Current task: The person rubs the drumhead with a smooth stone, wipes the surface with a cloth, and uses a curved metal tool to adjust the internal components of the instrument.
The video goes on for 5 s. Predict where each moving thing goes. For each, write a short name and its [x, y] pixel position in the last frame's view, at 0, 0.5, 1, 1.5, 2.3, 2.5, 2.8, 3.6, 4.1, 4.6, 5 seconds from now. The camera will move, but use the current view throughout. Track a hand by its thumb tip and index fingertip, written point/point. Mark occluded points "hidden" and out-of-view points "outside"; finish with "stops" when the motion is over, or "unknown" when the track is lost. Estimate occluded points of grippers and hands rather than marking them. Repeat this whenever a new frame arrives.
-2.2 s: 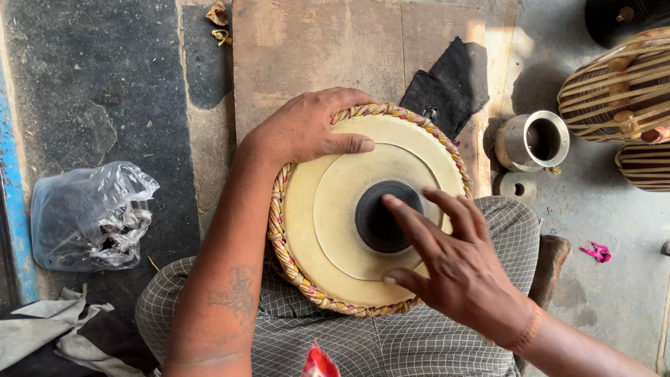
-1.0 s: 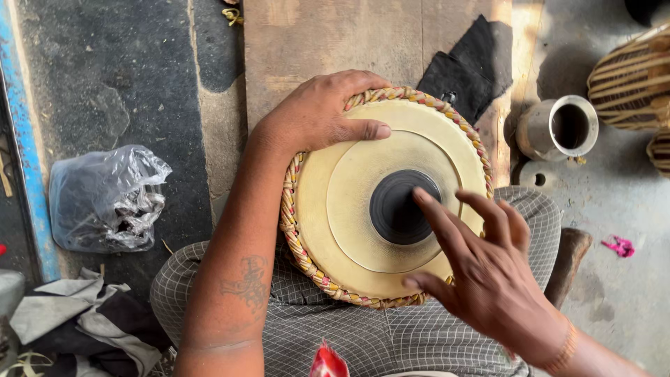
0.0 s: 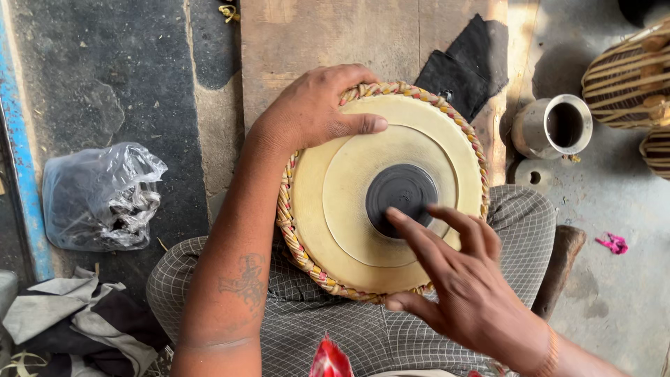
tabla drum with cream head and braided rim: [382, 192] [391, 188] [392, 188] [393, 185] [390, 186] [396, 185] [396, 190] [404, 192] [398, 191] stops
left hand: [387, 130]/[371, 85] [393, 116]/[373, 62] [399, 123]/[397, 74] [400, 118]/[399, 69] [395, 118]/[390, 70] [399, 121]/[392, 70] [374, 95]/[376, 72] [354, 112]/[362, 54] [380, 90]/[377, 79] [382, 84]/[378, 75] [380, 83]/[373, 77]
right hand: [386, 306]/[397, 212] [420, 242]/[447, 158] [396, 252]/[415, 154] [407, 254]/[420, 160] [403, 247]/[421, 153] [398, 282]/[408, 182] [418, 243]/[448, 162] [425, 242]/[457, 185] [392, 251]/[405, 167] [391, 267]/[394, 181] [405, 244]/[433, 161]

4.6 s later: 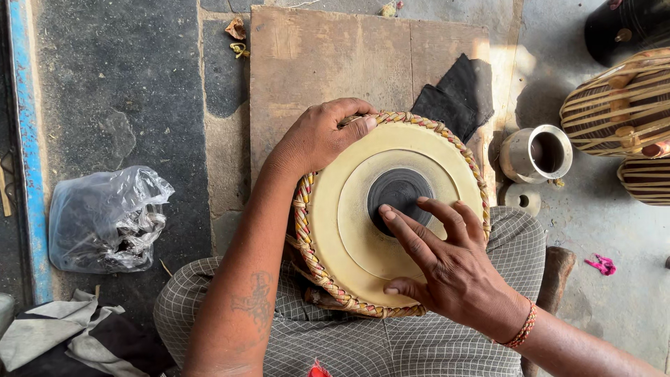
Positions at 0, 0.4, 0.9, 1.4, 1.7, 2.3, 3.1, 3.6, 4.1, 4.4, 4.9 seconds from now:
left hand: [374, 123]/[370, 114] [373, 122]/[366, 116] [372, 129]/[380, 111] [371, 129]/[384, 114] [369, 130]/[385, 114] [368, 125]/[374, 115] [256, 51]/[285, 97] [375, 120]/[374, 107] [372, 120]/[371, 110] [366, 121]/[344, 123] [387, 135]/[385, 98]
right hand: [387, 292]/[388, 211] [400, 270]/[423, 192] [412, 277]/[415, 205] [380, 278]/[381, 201] [394, 315]/[394, 224] [385, 296]/[407, 222] [428, 257]/[443, 204] [404, 322]/[407, 231] [398, 315]/[408, 222] [391, 282]/[411, 200] [385, 320]/[389, 230]

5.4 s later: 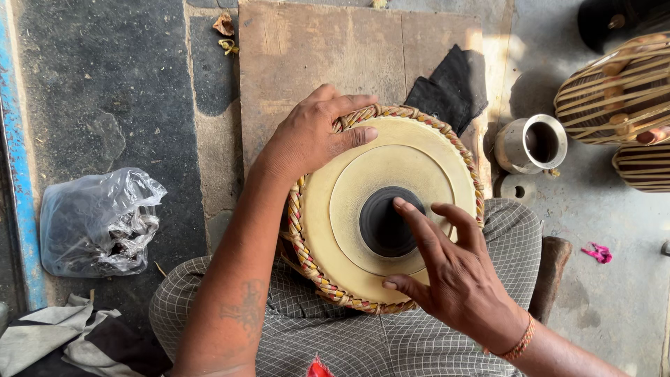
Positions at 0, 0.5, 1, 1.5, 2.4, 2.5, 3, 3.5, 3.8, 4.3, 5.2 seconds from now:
tabla drum with cream head and braided rim: [386, 208] [377, 204] [378, 206] [377, 205] [372, 204] [373, 206] [375, 216] [372, 213] [385, 219] [378, 210] [380, 206]
left hand: [376, 136]/[368, 102] [372, 135]/[367, 82] [373, 140]/[369, 98] [369, 128]/[352, 101] [365, 137]/[364, 92] [364, 140]/[364, 94] [341, 159]/[308, 85] [390, 324]/[377, 250] outside/[448, 292] [364, 135]/[364, 102] [371, 137]/[368, 101]
right hand: [386, 285]/[406, 202] [405, 309]/[410, 222] [374, 300]/[382, 208] [390, 272]/[412, 189] [371, 277]/[379, 190] [369, 270]/[382, 184] [411, 257]/[431, 195] [489, 250]/[511, 197] [460, 188]/[505, 143] [401, 293]/[397, 204] [387, 304]/[385, 210]

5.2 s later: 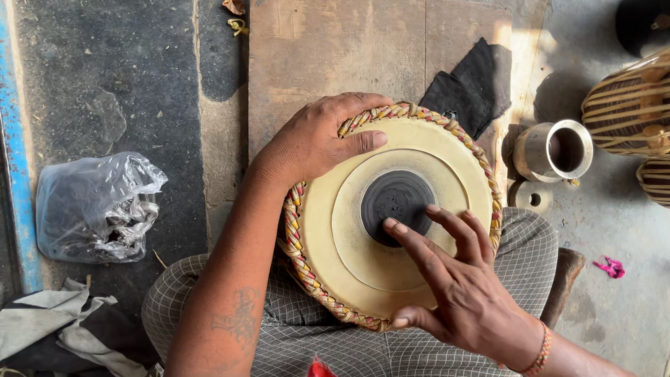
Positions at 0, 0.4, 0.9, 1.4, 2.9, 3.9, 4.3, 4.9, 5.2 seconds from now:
tabla drum with cream head and braided rim: [393, 216] [392, 217] [391, 216] [392, 218] [392, 215] [370, 221] stops
thin flexible metal strip: hidden hidden hidden hidden hidden hidden [471, 136] [501, 82] [486, 88]
left hand: [388, 142]/[388, 101] [387, 143]/[387, 101] [386, 142]/[386, 101] [386, 145]/[385, 102] [391, 137]/[390, 99] [368, 148]/[363, 103] [491, 142]/[494, 106] [512, 91]/[498, 87] [490, 91]/[491, 90]
right hand: [394, 324]/[399, 224] [376, 293]/[386, 202] [404, 308]/[418, 210] [373, 293]/[386, 204] [371, 294]/[379, 210] [451, 188]/[448, 171] [483, 145]/[492, 137] [550, 97]/[544, 73] [542, 91]/[535, 78]

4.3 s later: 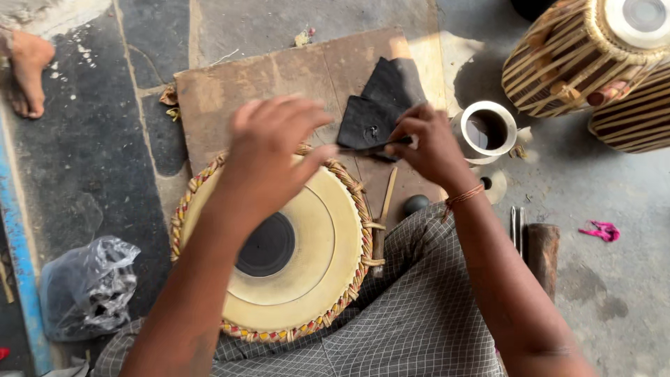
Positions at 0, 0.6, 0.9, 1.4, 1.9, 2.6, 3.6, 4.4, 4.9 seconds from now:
thin flexible metal strip: [375, 148] [374, 97] [373, 104] [370, 98] [370, 92] [362, 92] [370, 107] [374, 116] [357, 86]
left hand: [326, 157]/[320, 128] [387, 101]/[376, 101] [378, 106]/[377, 104] [376, 102]/[376, 98] [377, 98]/[387, 79] [368, 100]/[374, 85] [384, 104]/[377, 99] [385, 114]/[382, 104] [374, 77]/[363, 73]
right hand: [388, 153]/[394, 143] [426, 94]/[421, 74] [421, 91]/[418, 81] [428, 88]/[420, 81] [432, 90]/[423, 80] [419, 94]/[418, 90] [399, 94]/[396, 95] [419, 88]/[415, 85] [377, 116]/[377, 118]

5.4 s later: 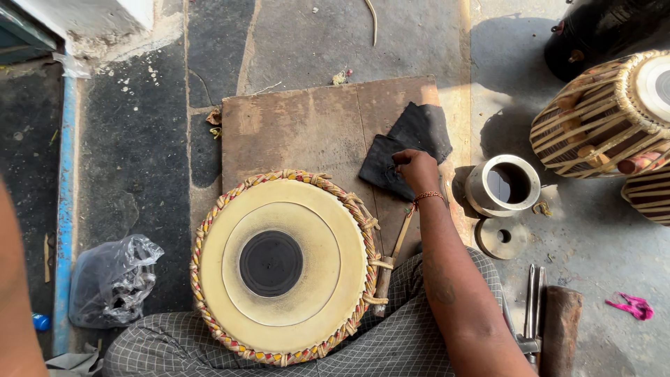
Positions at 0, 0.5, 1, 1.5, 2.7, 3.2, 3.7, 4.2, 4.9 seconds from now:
thin flexible metal strip: [340, 122] [300, 123] [306, 130] [367, 138] [275, 255] [282, 253] [280, 253] [279, 244] [372, 219]
black cloth: [404, 149] [398, 147] [403, 145] [384, 158] stops
left hand: [336, 73]/[326, 82] [319, 125]/[317, 126] [329, 131]/[321, 129] [344, 121]/[363, 106] [220, 281]/[215, 265] [221, 287]/[240, 259] [216, 284]/[239, 258] [223, 308]/[221, 290] [356, 298]/[355, 289]
right hand: [401, 167]/[396, 156] [404, 162]/[398, 151] [399, 172]/[398, 161] [387, 155]/[390, 144] [334, 287]/[330, 274] [330, 297]/[325, 276] [329, 298]/[324, 280] [391, 259]/[415, 233] [384, 218]/[421, 166]

